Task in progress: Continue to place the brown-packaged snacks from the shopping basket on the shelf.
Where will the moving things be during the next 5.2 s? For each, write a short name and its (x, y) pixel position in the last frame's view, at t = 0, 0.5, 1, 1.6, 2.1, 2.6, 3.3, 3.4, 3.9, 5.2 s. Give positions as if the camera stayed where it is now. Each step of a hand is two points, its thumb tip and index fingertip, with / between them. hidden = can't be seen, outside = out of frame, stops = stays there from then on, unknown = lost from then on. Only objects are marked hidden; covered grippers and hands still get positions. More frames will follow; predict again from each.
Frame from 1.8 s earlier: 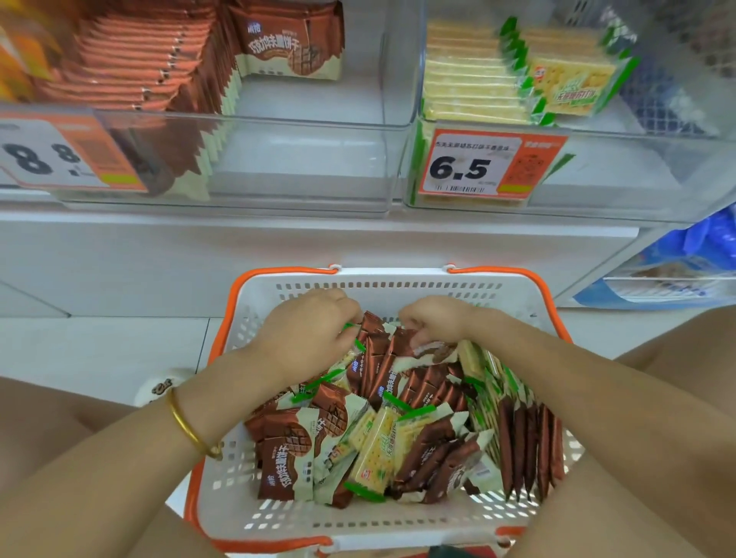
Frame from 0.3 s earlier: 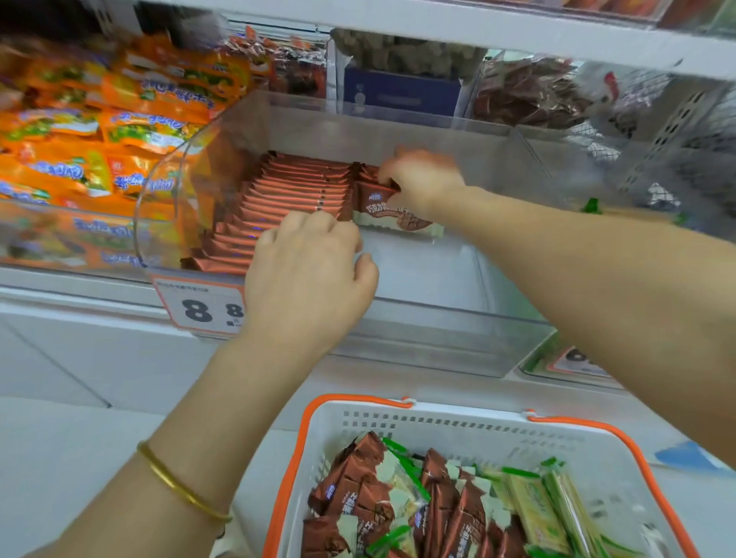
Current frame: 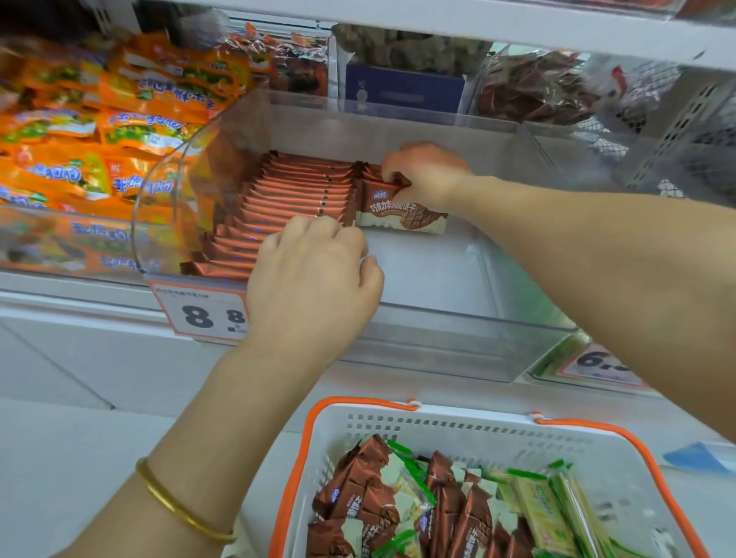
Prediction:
brown chocolate waffle packet: (401, 207) (400, 206) (403, 207) (419, 219) (419, 219) (419, 219) hidden hidden hidden hidden
brown chocolate waffle packet: hidden hidden hidden (487, 553) (479, 534) (467, 476) (415, 227) (405, 220) (398, 212) (420, 223)
left hand: (367, 255)/(355, 253) (366, 250)/(357, 252) (359, 243)/(351, 242) (444, 421)/(449, 403) (456, 480)/(457, 457) (441, 443)/(440, 435) (372, 258)/(353, 265) (363, 257)/(348, 270) (364, 258)/(353, 269) (445, 488)/(453, 455)
right hand: (393, 193)/(389, 177) (395, 186)/(398, 172) (404, 185)/(404, 166) (488, 470)/(469, 450) (490, 513)/(485, 499) (500, 450)/(492, 437) (414, 225)/(420, 202) (409, 221)/(410, 198) (398, 211)/(411, 175) (466, 529)/(458, 501)

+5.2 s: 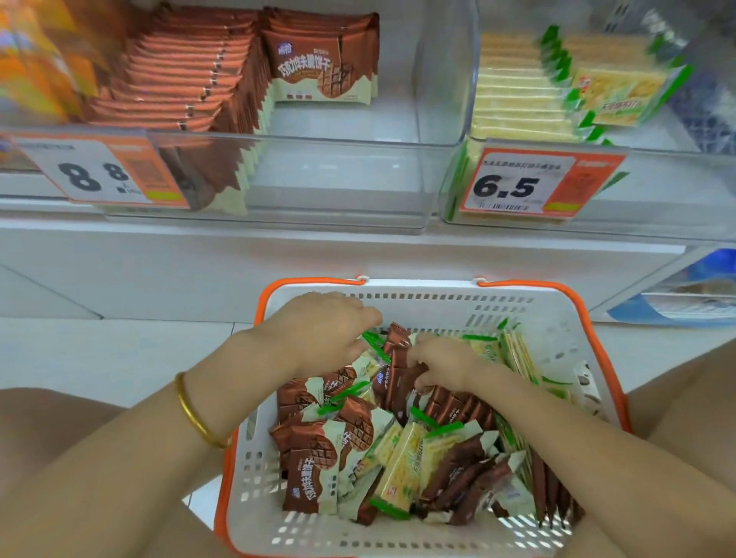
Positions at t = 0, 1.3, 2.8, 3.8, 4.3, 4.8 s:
brown chocolate waffle packet: (405, 380) (325, 78) (322, 75) (322, 75) hidden hidden
brown chocolate waffle packet: hidden (403, 375) (403, 375) (396, 316) (315, 64) (321, 87)
left hand: (370, 334)/(384, 310) (241, 91)/(247, 134) (374, 322)/(374, 318) (374, 293)/(374, 294) (203, 47)/(177, 3) (223, 93)/(234, 105)
right hand: (412, 377)/(408, 358) (345, 45)/(332, 32) (453, 349)/(435, 349) (434, 288)/(441, 285) (299, 27)/(324, 32) (325, 65)/(329, 40)

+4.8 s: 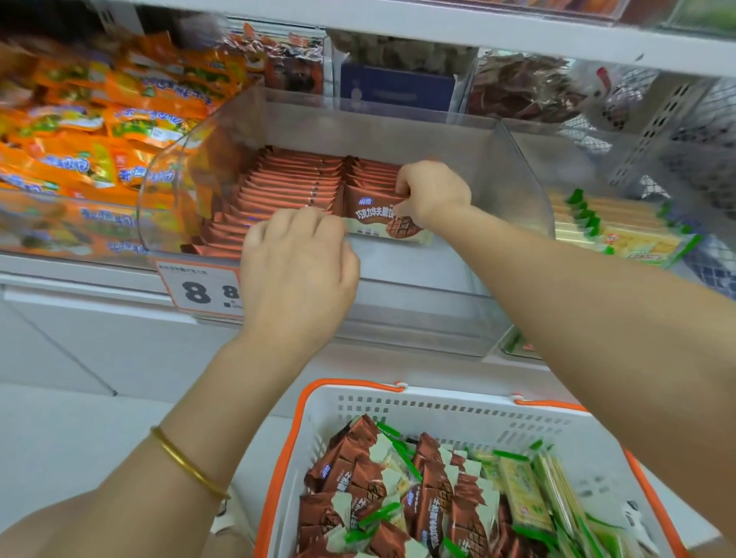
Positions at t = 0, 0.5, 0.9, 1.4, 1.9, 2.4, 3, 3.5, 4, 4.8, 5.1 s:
brown chocolate waffle packet: hidden hidden (384, 514) (364, 481) (393, 453) (415, 411) (401, 224) (387, 219) (397, 230) stops
brown chocolate waffle packet: (394, 543) (394, 543) (394, 543) (394, 543) (394, 543) (394, 543) (394, 543) (394, 543) (394, 543) (419, 501) (428, 451)
left hand: (340, 241)/(335, 241) (342, 232)/(344, 225) (385, 380)/(365, 391) (381, 412)/(374, 403) (376, 422)/(370, 395) (405, 388)/(408, 374) (353, 264)/(350, 257) (355, 263)/(349, 266) (389, 372)/(388, 365) (393, 449)/(387, 441) (410, 446)/(399, 438)
right hand: (396, 204)/(400, 185) (406, 191)/(412, 161) (412, 390)/(409, 390) (371, 480)/(377, 461) (426, 433)/(438, 435) (443, 402)/(441, 377) (410, 213)/(413, 200) (396, 208)/(408, 168) (425, 375)/(428, 368) (427, 471)/(435, 473) (462, 425)/(460, 412)

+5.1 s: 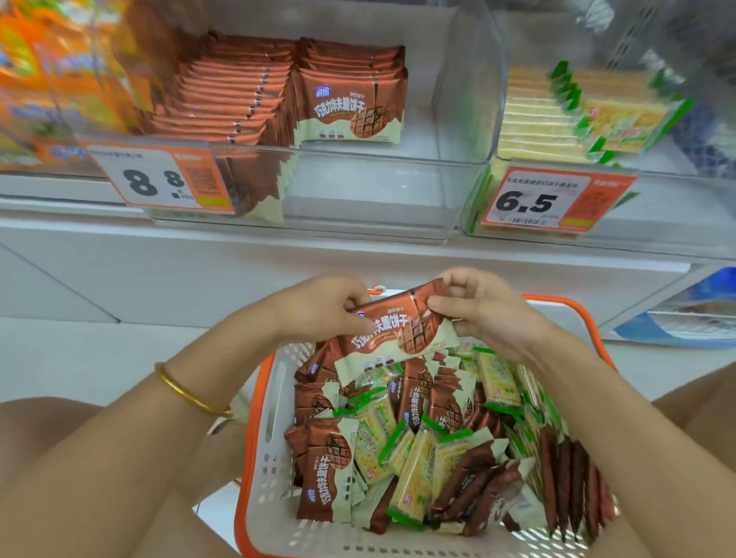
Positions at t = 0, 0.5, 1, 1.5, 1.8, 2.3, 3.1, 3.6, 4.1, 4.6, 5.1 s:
brown chocolate waffle packet: (393, 331) (364, 107) (350, 114) (353, 120) (347, 114) (347, 114) (347, 114) (347, 114) hidden hidden hidden
brown chocolate waffle packet: (328, 469) (328, 469) (328, 469) (328, 469) (328, 469) (327, 479) (365, 327) (354, 176) (352, 115) (345, 121) (356, 126)
left hand: (375, 327)/(366, 322) (304, 131)/(271, 68) (311, 160)/(311, 159) (307, 167)/(310, 153) (316, 250)/(327, 238) (332, 316)/(333, 305) (380, 305)/(379, 301) (333, 144)/(315, 92) (290, 143)/(298, 161) (291, 143)/(298, 152) (410, 322)/(413, 317)
right hand: (425, 306)/(422, 294) (379, 105)/(386, 74) (375, 105)/(378, 81) (373, 92)/(376, 53) (356, 174)/(374, 153) (324, 441)/(324, 408) (393, 293)/(391, 274) (371, 161)/(378, 130) (372, 108)/(374, 89) (360, 109)/(374, 54) (488, 335)/(483, 339)

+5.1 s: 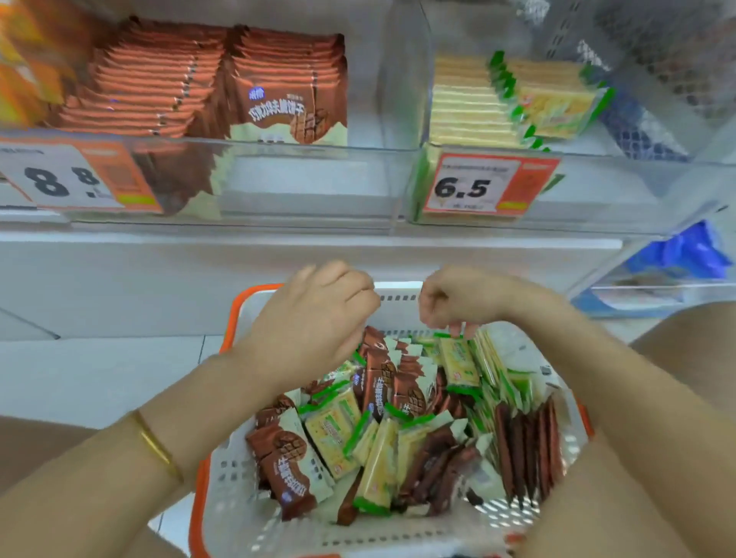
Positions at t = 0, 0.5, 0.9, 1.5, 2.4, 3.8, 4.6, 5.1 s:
brown chocolate waffle packet: hidden hidden hidden (444, 366) (286, 55) (285, 121) stops
brown chocolate waffle packet: hidden hidden hidden hidden hidden hidden (419, 343) (343, 275)
left hand: (357, 315)/(363, 309) (401, 339)/(396, 338) (419, 353)/(427, 347) (419, 345)/(425, 334) (201, 107)/(211, 99) (403, 368)/(420, 359) (395, 361)/(392, 340) (325, 257)/(312, 255)
right hand: (440, 321)/(435, 326) (466, 385)/(468, 388) (494, 419)/(488, 411) (459, 319)/(468, 325) (267, 45)/(289, 29) (477, 445)/(483, 426) (453, 326)/(461, 325) (367, 278)/(363, 252)

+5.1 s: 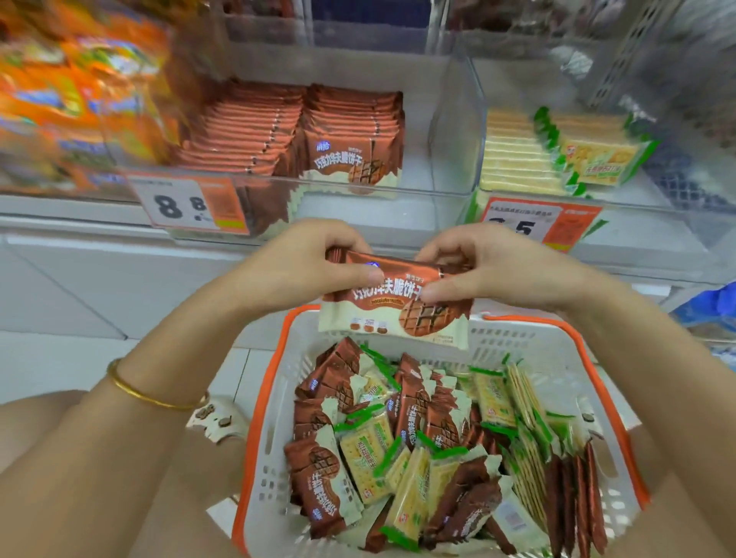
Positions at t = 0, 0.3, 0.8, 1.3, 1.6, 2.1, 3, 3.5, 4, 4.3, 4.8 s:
brown chocolate waffle packet: (397, 299) (340, 89) (346, 168) (349, 170) (351, 167) (351, 167) (351, 167) hidden hidden hidden hidden
brown chocolate waffle packet: hidden hidden hidden hidden hidden (479, 508) (428, 377) (361, 159) (342, 170) (342, 171) (349, 174)
left hand: (384, 281)/(372, 279) (271, 144)/(244, 94) (315, 197)/(314, 187) (315, 204)/(316, 181) (359, 236)/(377, 215) (451, 409)/(455, 402) (424, 373)/(415, 368) (316, 152)/(289, 88) (314, 171)/(314, 196) (315, 175)/(316, 195) (435, 321)/(440, 320)
right hand: (421, 302)/(417, 280) (351, 96)/(361, 77) (356, 159)/(363, 126) (371, 146)/(375, 102) (392, 148)/(391, 133) (502, 442)/(499, 437) (471, 359)/(472, 355) (367, 159)/(377, 140) (354, 163)/(372, 135) (347, 165)/(375, 115) (498, 379)/(492, 369)

